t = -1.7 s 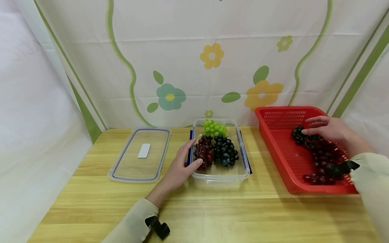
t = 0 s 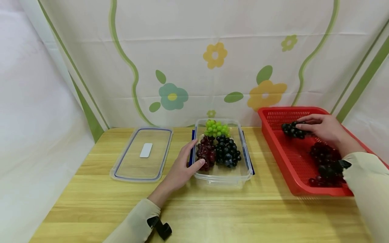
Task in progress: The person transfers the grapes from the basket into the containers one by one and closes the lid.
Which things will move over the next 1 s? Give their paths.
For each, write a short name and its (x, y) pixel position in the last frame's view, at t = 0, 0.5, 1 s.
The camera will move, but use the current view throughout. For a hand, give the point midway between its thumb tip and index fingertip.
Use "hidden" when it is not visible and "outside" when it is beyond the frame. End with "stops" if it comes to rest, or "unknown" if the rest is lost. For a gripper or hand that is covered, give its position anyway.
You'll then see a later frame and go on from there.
black grape bunch: (295, 131) (291, 120) (276, 111)
right hand: (298, 124) (299, 110) (283, 99)

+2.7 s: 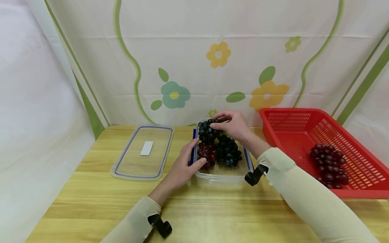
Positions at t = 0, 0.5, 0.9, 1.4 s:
right hand: (211, 123) (210, 133) (209, 139) (211, 135)

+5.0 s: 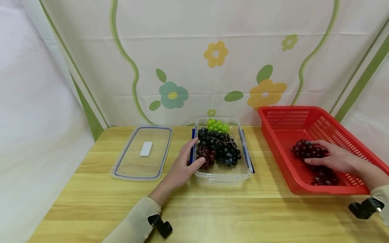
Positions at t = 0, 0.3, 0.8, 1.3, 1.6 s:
large dark red grape bunch: (315, 159) (314, 161) (318, 151) (301, 127) (275, 123)
right hand: (310, 152) (307, 155) (312, 140) (295, 114) (267, 110)

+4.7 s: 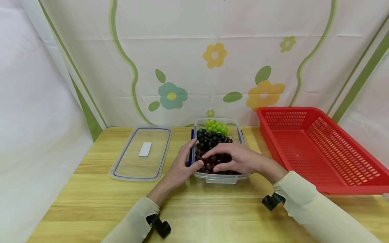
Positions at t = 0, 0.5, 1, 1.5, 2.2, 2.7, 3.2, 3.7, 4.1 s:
clear lid with blue seal: (143, 153) (143, 153) (143, 153) (143, 153) (143, 153) (143, 153) (137, 153) (154, 132) (190, 121)
right hand: (208, 166) (209, 161) (220, 136) (211, 125) (158, 146) (158, 151) (148, 151) (178, 126) (221, 112)

